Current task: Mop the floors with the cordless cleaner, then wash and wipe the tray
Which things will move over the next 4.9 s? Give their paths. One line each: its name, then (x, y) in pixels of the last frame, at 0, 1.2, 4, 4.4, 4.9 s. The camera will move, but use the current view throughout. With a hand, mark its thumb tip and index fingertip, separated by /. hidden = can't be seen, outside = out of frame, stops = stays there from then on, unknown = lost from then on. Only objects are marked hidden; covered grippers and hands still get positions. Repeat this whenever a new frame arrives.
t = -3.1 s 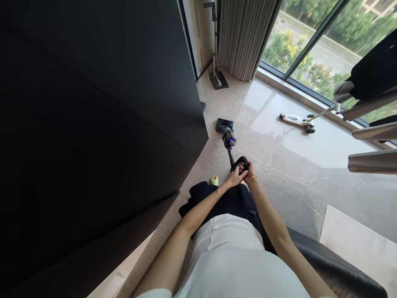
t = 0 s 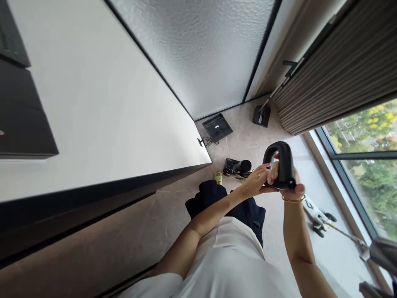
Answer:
black cordless floor cleaner: (247, 169) hidden hidden (19, 78) (51, 131)

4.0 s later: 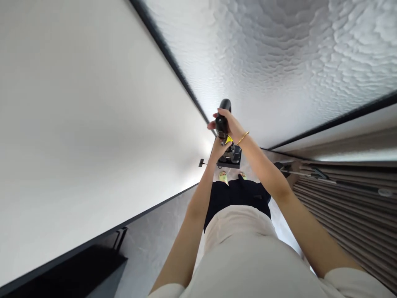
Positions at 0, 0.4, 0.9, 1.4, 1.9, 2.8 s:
black cordless floor cleaner: (228, 144) (215, 150) (207, 156) (210, 152) (215, 157) hidden
right hand: (218, 107)/(216, 116) (205, 123)/(208, 121) (206, 120)/(207, 122) (213, 116)/(211, 117) (216, 170)/(214, 170) (133, 246)/(135, 247)

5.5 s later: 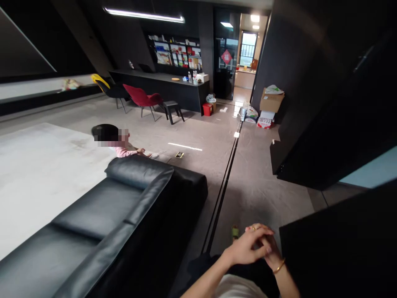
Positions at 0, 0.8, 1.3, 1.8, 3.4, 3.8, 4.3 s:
clear water bottle with red label: hidden (192, 73) (192, 73) (192, 73) (188, 79) (184, 65) (204, 69)
clear plastic bottle: hidden (194, 73) (194, 73) (194, 73) (188, 73) (188, 63) (207, 63)
left hand: (272, 254)/(277, 237) (224, 103)/(226, 106) (212, 89)/(213, 92) (201, 80)/(202, 83) (187, 74)/(186, 73) (185, 60)/(184, 61) (203, 61)/(204, 62)
right hand: (254, 217)/(249, 219) (225, 109)/(224, 112) (215, 89)/(215, 92) (206, 84)/(206, 87) (187, 70)/(187, 70) (189, 60)/(189, 60) (206, 58)/(206, 59)

